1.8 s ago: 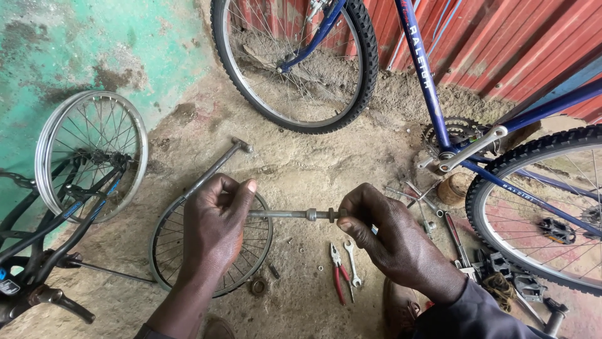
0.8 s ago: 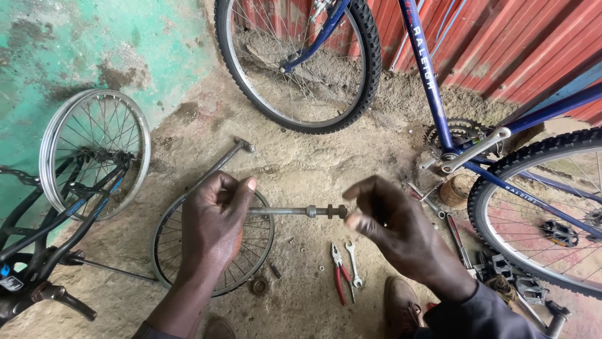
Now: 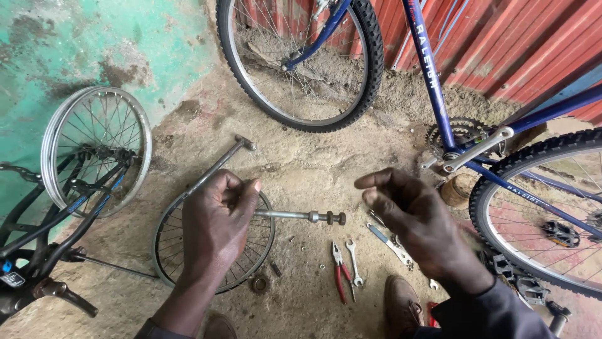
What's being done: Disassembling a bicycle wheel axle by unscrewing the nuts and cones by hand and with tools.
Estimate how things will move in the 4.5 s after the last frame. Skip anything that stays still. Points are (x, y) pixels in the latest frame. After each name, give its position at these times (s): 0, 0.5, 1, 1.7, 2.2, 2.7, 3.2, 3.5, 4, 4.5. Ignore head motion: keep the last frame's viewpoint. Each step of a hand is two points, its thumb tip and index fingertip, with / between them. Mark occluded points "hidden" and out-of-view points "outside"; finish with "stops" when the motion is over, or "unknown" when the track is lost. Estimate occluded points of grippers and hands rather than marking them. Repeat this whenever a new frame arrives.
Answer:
steel wheel axle with cone: (295, 215) (295, 213) (293, 210) (295, 210) (299, 204) (332, 260) (292, 196) (292, 198) (295, 200) (297, 198)
hex axle nut: (341, 218) (342, 215) (340, 212) (343, 211) (354, 201) (316, 216) (355, 199) stops
left hand: (255, 189)/(247, 200) (250, 187)/(244, 201) (249, 185)/(243, 199) (251, 187)/(246, 197) (258, 181)/(257, 194) (308, 212)/(284, 236) (245, 171)/(252, 192) (245, 173)/(253, 191) (246, 175)/(253, 194) (244, 175)/(252, 189)
right hand: (367, 206)/(357, 198) (360, 207)/(352, 211) (352, 204)/(333, 227) (348, 209)/(339, 214) (355, 204)/(356, 178) (317, 234)/(315, 219) (360, 218)/(354, 199) (348, 216)/(346, 197) (350, 204)/(351, 213) (352, 218)/(352, 204)

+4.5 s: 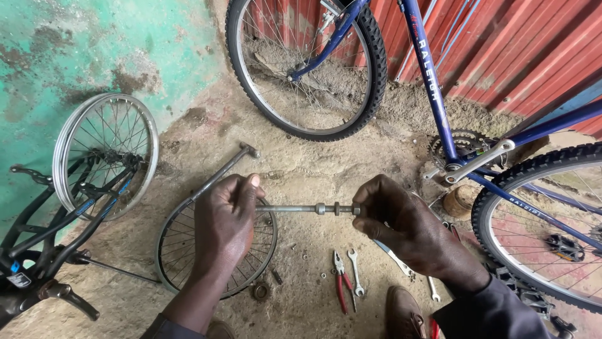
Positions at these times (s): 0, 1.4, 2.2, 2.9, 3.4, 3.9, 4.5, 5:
steel wheel axle with cone: (303, 208) (302, 213) (304, 225) (302, 218) (304, 218) (302, 217) (296, 209) (303, 207)
hex axle nut: (357, 209) (354, 216) (353, 233) (349, 220) (351, 220) (349, 221) (345, 214) (353, 212)
left hand: (253, 183)/(259, 198) (251, 184)/(259, 201) (265, 189)/(255, 218) (262, 188)/(250, 222) (262, 188)/(249, 222) (260, 186)/(251, 218) (251, 170)/(243, 210) (257, 178)/(255, 210)
right hand: (357, 230)/(358, 215) (353, 225)/(356, 235) (364, 220)/(358, 242) (354, 231)/(354, 230) (358, 208)/(355, 248) (359, 206)/(353, 245) (344, 221)/(337, 220) (355, 212)/(353, 233)

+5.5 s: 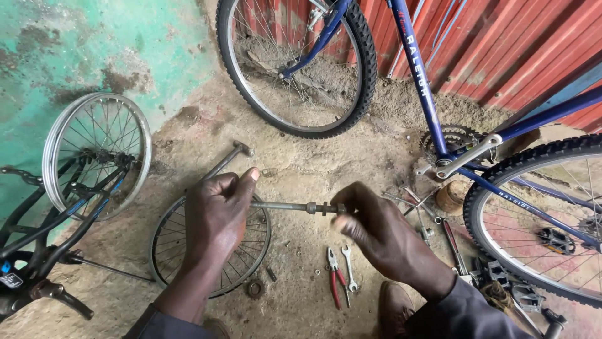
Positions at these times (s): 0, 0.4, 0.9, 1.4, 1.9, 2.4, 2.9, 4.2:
steel wheel axle with cone: (293, 206) (290, 211) (292, 213) (292, 216) (289, 220) (291, 224) (289, 217) (289, 219)
hex axle nut: (340, 209) (337, 213) (337, 215) (337, 220) (333, 227) (337, 236) (332, 221) (331, 223)
left hand: (250, 177)/(240, 210) (247, 180)/(233, 211) (247, 183)/(235, 218) (248, 183)/(235, 219) (248, 184)/(233, 218) (249, 185)/(234, 220) (257, 196)/(241, 219) (256, 195)/(239, 218)
right hand: (344, 222)/(335, 220) (341, 206)/(342, 231) (343, 207)/(345, 232) (344, 201)/(338, 239) (340, 209)/(343, 251) (340, 213)/(342, 253) (325, 231)/(333, 220) (330, 224)/(333, 226)

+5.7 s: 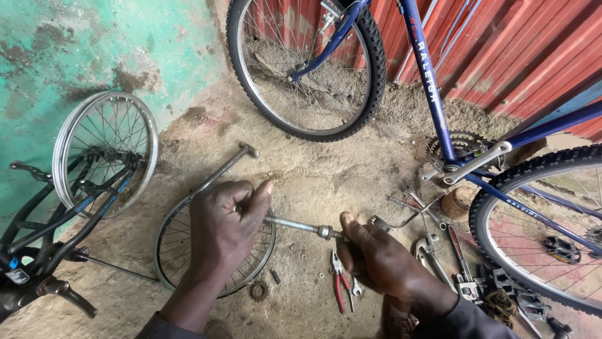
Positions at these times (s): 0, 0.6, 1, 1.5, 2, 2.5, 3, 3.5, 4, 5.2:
steel wheel axle with cone: (306, 227) (310, 219) (303, 218) (302, 226) (299, 233) (299, 252) (298, 266) (296, 221) (289, 273) (285, 252)
hex axle nut: hidden (351, 227) (341, 217) (342, 225) (334, 234) (339, 262) (337, 285) (331, 219) hidden hidden
small open-ended spanner: (356, 285) (356, 285) (356, 285) (329, 178) (317, 178) (353, 258) (349, 265) (325, 253) (304, 297) (331, 267)
L-shaped metal socket wrench: hidden hidden hidden hidden hidden (244, 301) (227, 306) (208, 266) (186, 218) hidden
left hand: (264, 186)/(247, 218) (269, 188)/(258, 219) (264, 199)/(257, 226) (263, 204)/(250, 233) (262, 205)/(251, 238) (267, 215)/(249, 247) (279, 228)/(253, 250) (258, 203)/(250, 235) (282, 219)/(257, 248) (261, 212)/(247, 237)
right hand: (350, 218)/(350, 264) (364, 205)/(348, 242) (332, 289)/(334, 284) (345, 249)/(352, 268) (364, 218)/(357, 225) (350, 265)/(347, 269) (337, 286)/(332, 283) (338, 248)/(335, 242) (332, 281)/(332, 289) (337, 283)/(323, 284)

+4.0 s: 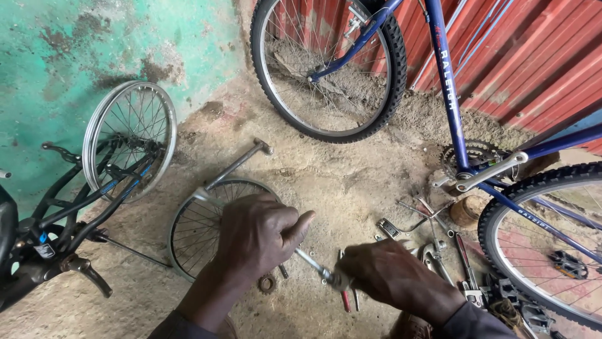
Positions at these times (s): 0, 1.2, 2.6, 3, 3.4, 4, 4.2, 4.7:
steel wheel axle with cone: (310, 262) (308, 241) (305, 245) (309, 253) (315, 250) (329, 221) (318, 219) (357, 291)
hex axle nut: hidden hidden (344, 260) (346, 267) (355, 260) (366, 223) (356, 220) hidden
small open-ended spanner: (344, 277) hidden hidden hidden hidden (405, 253) (410, 256) hidden
L-shaped metal socket wrench: (213, 202) hidden (242, 286) (240, 294) (254, 296) hidden hidden hidden
left hand: (305, 209)/(280, 235) (285, 201)/(271, 224) (290, 215)/(255, 226) (294, 223)/(260, 233) (304, 222)/(277, 241) (303, 211)/(291, 235) (281, 197)/(277, 226) (349, 252)/(344, 204)
right hand: (349, 274)/(349, 282) (364, 272)/(345, 274) (356, 259)/(346, 261) (355, 260)/(343, 269) (362, 251)/(343, 261) (376, 224)/(352, 230) (376, 223)/(350, 230) (335, 236)/(327, 232)

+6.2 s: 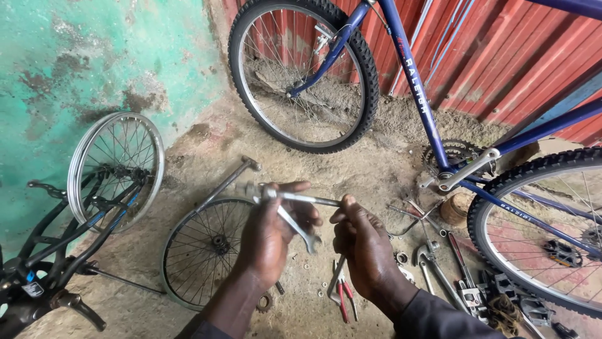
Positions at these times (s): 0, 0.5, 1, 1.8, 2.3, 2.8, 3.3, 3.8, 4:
steel wheel axle with cone: (296, 198) (309, 197) (306, 203) (298, 215) (298, 213) (304, 206) (311, 209) (305, 215) (304, 214)
hex axle nut: (252, 190) (268, 186) (264, 192) (259, 200) (256, 205) (263, 194) (267, 198) (263, 203) (263, 202)
small open-ended spanner: (290, 220) (267, 191) (263, 195) (255, 211) (256, 208) (257, 198) (263, 201) (261, 209) (262, 207)
L-shaped metal socket wrench: (339, 269) (351, 262) (354, 281) (355, 289) (354, 277) (352, 275) (371, 226) (353, 252) (346, 261)
left hand: (273, 190)/(304, 185) (262, 198)/(280, 199) (246, 191)/(281, 195) (232, 192)/(267, 202) (236, 191)/(272, 200) (273, 209)/(277, 194) (276, 212)/(280, 183) (250, 195)/(277, 199) (252, 191)/(275, 202)
right hand: (353, 201)/(337, 222) (358, 209)/(356, 227) (356, 210)/(350, 232) (354, 225)/(350, 242) (351, 219)/(349, 243) (355, 214)/(350, 241) (356, 229)/(360, 239) (354, 230)/(347, 248) (356, 227)/(347, 246)

